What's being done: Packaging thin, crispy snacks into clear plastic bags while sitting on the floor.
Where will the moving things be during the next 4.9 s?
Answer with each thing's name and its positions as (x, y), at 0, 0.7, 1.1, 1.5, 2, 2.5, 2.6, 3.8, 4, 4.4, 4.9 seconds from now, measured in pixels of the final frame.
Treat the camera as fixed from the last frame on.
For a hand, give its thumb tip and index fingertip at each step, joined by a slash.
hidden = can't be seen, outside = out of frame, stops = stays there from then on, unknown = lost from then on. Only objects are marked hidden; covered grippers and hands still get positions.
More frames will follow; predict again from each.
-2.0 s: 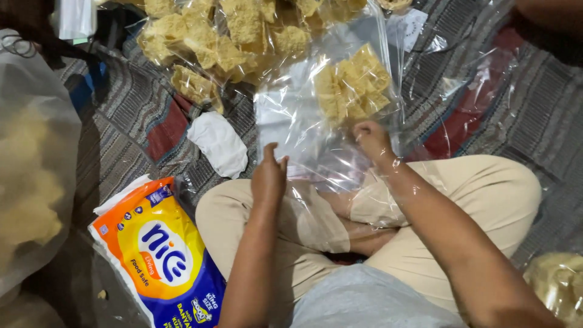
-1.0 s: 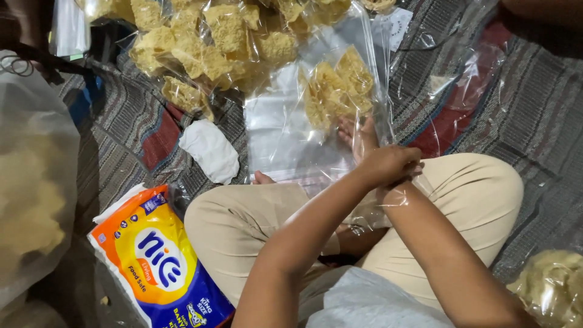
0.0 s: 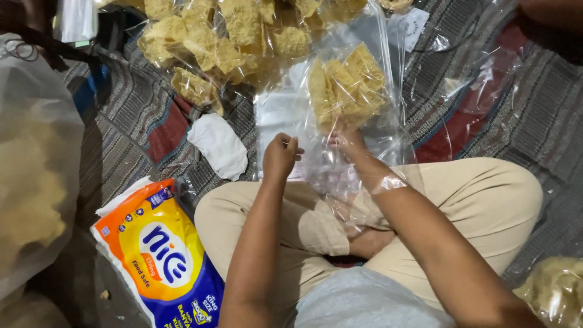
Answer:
left hand: (297, 143)/(296, 146) (260, 101)/(258, 107) (248, 76)/(249, 78) (241, 61)/(222, 59) (253, 85)/(247, 75) (248, 85)/(243, 68) (249, 84)/(242, 66) (332, 206)/(330, 199) (333, 197)/(329, 192) (339, 201)/(334, 197) (301, 204)/(309, 181)
right hand: (339, 115)/(335, 123) (381, 250)/(372, 249) (415, 52)/(411, 53) (385, 35)/(385, 31) (397, 37)/(394, 41) (388, 44)/(383, 43) (389, 43)/(389, 41) (464, 93)/(459, 89) (441, 192)/(414, 190) (335, 178)/(335, 154) (326, 125)/(333, 125)

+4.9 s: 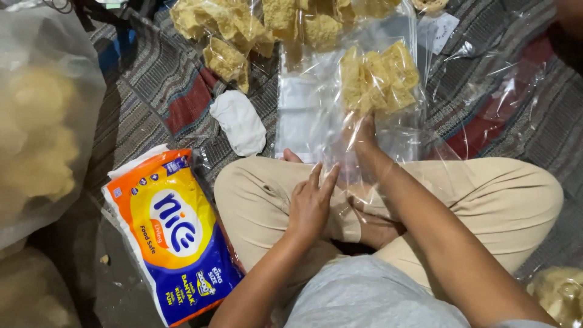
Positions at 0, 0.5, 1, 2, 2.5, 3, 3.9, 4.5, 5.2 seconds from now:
large clear plastic bag of snack packets: (369, 123) (373, 118) (383, 118) (383, 118) (383, 118) (383, 118) (380, 126) (379, 126) (385, 125)
wrapped rectangular yellow cracker: (281, 15) (281, 15) (281, 15) (274, 15) (375, 178) (376, 187) (488, 187) (456, 221) (398, 190)
left hand: (324, 186)/(337, 164) (335, 205)/(337, 171) (280, 67)/(274, 66) (253, 47)/(251, 44) (322, 172)/(325, 157) (327, 150)/(345, 141) (390, 238)/(387, 195) (374, 210)/(374, 188) (376, 179)/(391, 168)
right hand: (350, 116)/(357, 118) (355, 135)/(364, 117) (455, 224)/(448, 229) (498, 124)/(483, 110) (430, 156)/(392, 134) (430, 150)/(398, 135) (542, 170)/(525, 152) (491, 207)/(474, 197) (413, 187)/(412, 169)

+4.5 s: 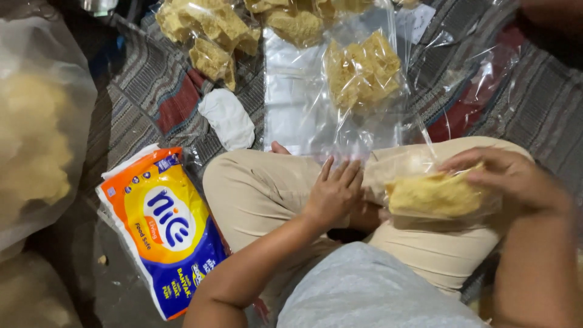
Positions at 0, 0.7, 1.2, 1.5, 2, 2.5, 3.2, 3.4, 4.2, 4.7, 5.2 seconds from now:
large clear plastic bag of snack packets: (363, 109) (367, 105) (366, 107) (357, 105) (359, 104) (358, 114) (358, 118) (358, 119) (357, 122) (359, 120) (351, 119)
wrapped rectangular yellow cracker: (439, 195) (381, 166) (344, 121) (327, 87) (330, 71) (331, 74) (330, 72) (332, 75) (329, 74) (330, 75) (324, 72)
wrapped irregular yellow cracker pieces: hidden hidden (287, 65) (287, 65) (287, 65) (284, 62) (271, 33) (285, 55) (276, 51) (213, 56) (209, 57)
left hand: (361, 188)/(360, 167) (359, 154)/(372, 142) (379, 185)/(387, 165) (378, 206)/(397, 167) (386, 194)/(398, 180) (292, 71)/(289, 86) (300, 86)/(293, 97) (300, 91)/(297, 95) (266, 65)/(272, 73) (230, 68)/(248, 89) (282, 92)/(282, 98)
right hand: (471, 178)/(455, 170) (395, 161)/(394, 145) (363, 132)/(359, 116) (328, 101)/(339, 83) (329, 107)/(340, 77) (326, 120)/(336, 116) (325, 119)/(338, 112) (327, 117)/(333, 120) (335, 108)/(333, 117) (331, 111)/(329, 119) (328, 121)/(334, 107)

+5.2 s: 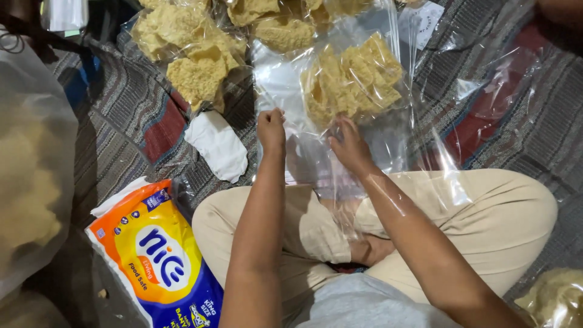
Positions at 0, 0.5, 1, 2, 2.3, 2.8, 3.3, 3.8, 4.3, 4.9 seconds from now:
left hand: (279, 109)/(280, 115) (282, 110)/(282, 118) (277, 88)/(270, 97) (289, 80)/(278, 88) (292, 85)/(281, 92) (294, 87)/(284, 93) (296, 88)/(288, 93) (293, 91)/(293, 98) stops
right hand: (330, 142)/(336, 125) (325, 151)/(324, 129) (326, 146)/(323, 129) (352, 123)/(373, 110) (346, 126)/(349, 111) (373, 99)/(416, 90) (392, 100)/(395, 93) (392, 102)/(405, 95) (365, 111)/(370, 100) (375, 102)/(380, 97)

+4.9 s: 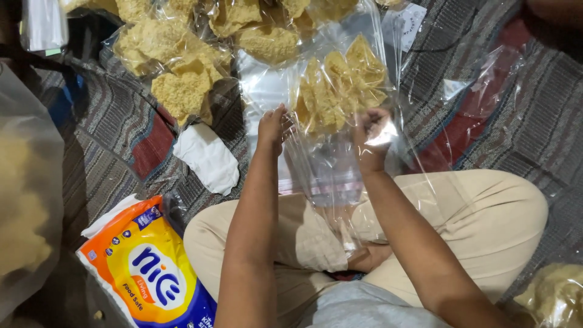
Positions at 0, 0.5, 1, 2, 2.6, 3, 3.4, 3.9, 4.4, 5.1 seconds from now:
large clear plastic bag of snack packets: (351, 138) (350, 137) (351, 137) (354, 136) (362, 128) (365, 132) (364, 131) (361, 139) (360, 149) (360, 149)
wrapped rectangular yellow cracker: (313, 98) (312, 96) (316, 98) (317, 94) (324, 83) (326, 87) (327, 86) (328, 86) (318, 91) (318, 91)
wrapped irregular yellow cracker pieces: (184, 91) (184, 91) (184, 91) (183, 89) (237, 123) (247, 113) (250, 114) (257, 105) (330, 167) (360, 215)
left hand: (282, 103)/(283, 111) (286, 104)/(285, 113) (285, 105)/(288, 113) (200, 95)/(208, 98) (239, 144)/(241, 144) (249, 134)/(249, 136) (255, 136)/(253, 142) (270, 140)/(268, 131) (318, 183)/(318, 185) (333, 211)/(319, 177)
right hand: (361, 113)/(366, 108) (327, 129)/(323, 115) (330, 150)/(330, 151) (316, 144)/(314, 134) (332, 123)/(342, 119) (328, 128)/(339, 125) (340, 119)/(345, 122) (352, 202)/(356, 204) (344, 207)/(335, 171) (386, 221)/(377, 172)

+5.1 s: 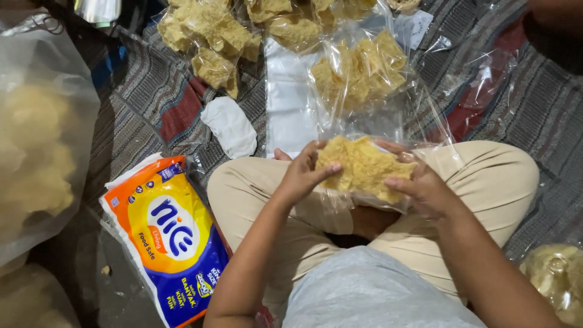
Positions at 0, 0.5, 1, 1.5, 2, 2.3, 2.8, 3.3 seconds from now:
wrapped irregular yellow cracker pieces: (364, 169) (482, 118) (495, 95) (503, 90) (489, 92) (493, 90) (494, 96) (494, 102)
left hand: (339, 170)/(328, 143) (377, 214)/(384, 187) (361, 191)/(361, 186) (368, 166)/(366, 147) (335, 75)/(325, 60) (241, 80)/(237, 76) (270, 71)/(266, 65) (242, 58)/(246, 60)
right hand: (387, 177)/(382, 137) (521, 150)/(535, 97) (521, 121)/(540, 86) (528, 113)/(545, 87) (514, 114)/(525, 87) (517, 114)/(527, 85) (523, 119)/(532, 91) (522, 124)/(530, 98)

